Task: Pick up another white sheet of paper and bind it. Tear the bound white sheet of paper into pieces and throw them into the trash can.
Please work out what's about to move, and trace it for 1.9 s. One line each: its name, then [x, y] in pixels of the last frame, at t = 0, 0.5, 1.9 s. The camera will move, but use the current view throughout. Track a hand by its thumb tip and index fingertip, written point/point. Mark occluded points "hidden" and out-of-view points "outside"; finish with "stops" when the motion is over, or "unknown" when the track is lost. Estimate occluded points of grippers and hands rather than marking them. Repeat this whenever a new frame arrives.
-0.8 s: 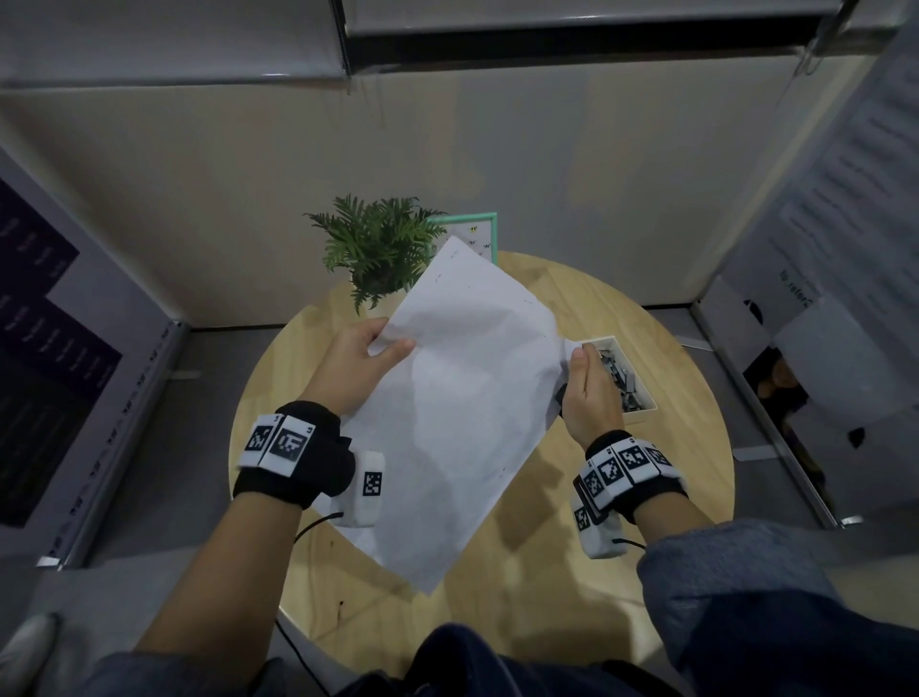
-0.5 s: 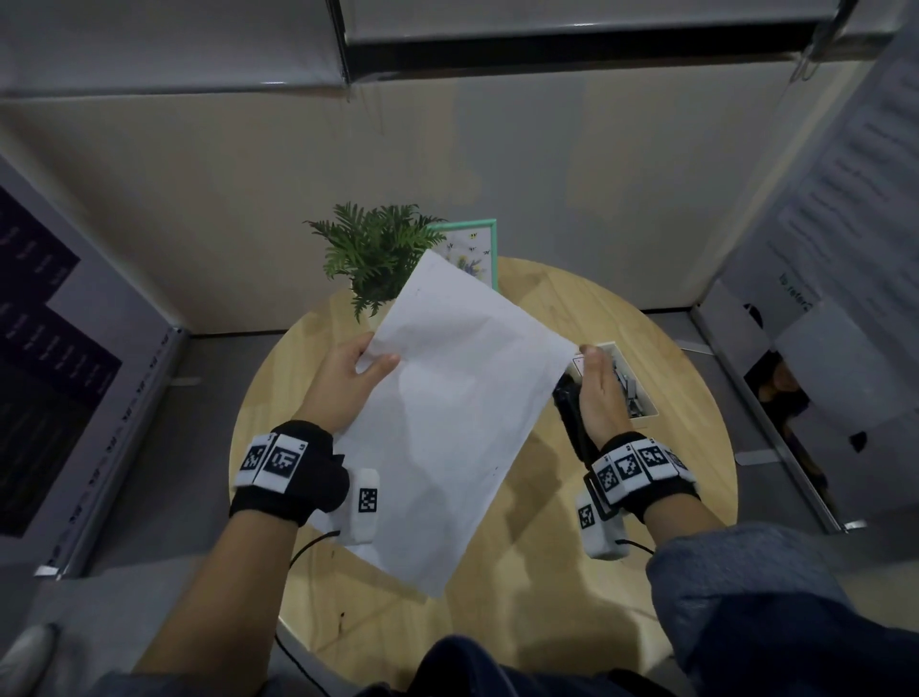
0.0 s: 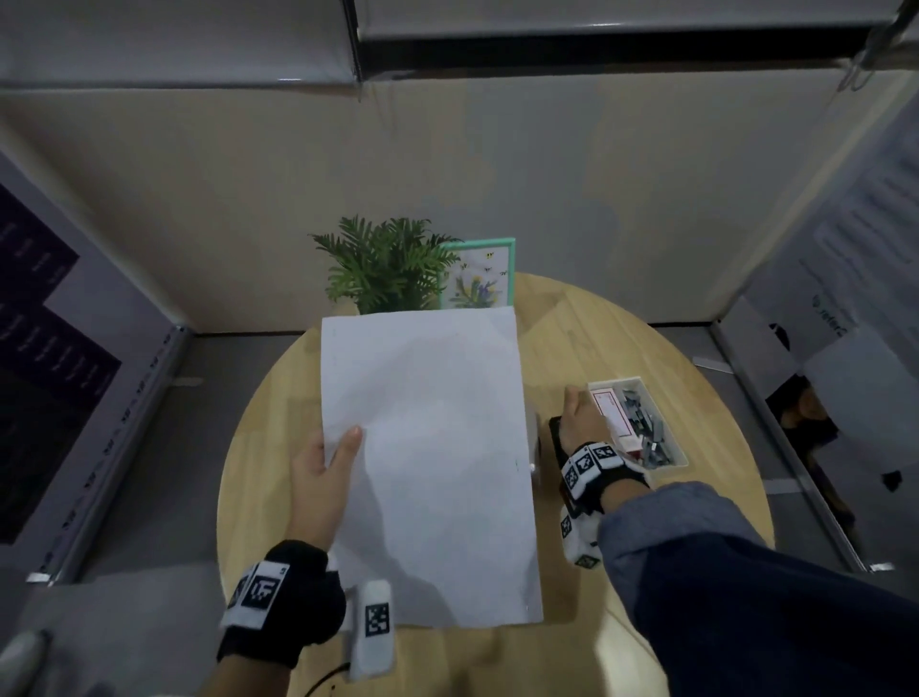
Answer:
white paper sheets: [431, 467] [437, 459] [519, 516]
left hand: [356, 427]/[360, 414] [360, 427]/[367, 413] [532, 418]/[540, 420]
right hand: [573, 387]/[568, 419] [563, 398]/[571, 399] [580, 382]/[575, 379]

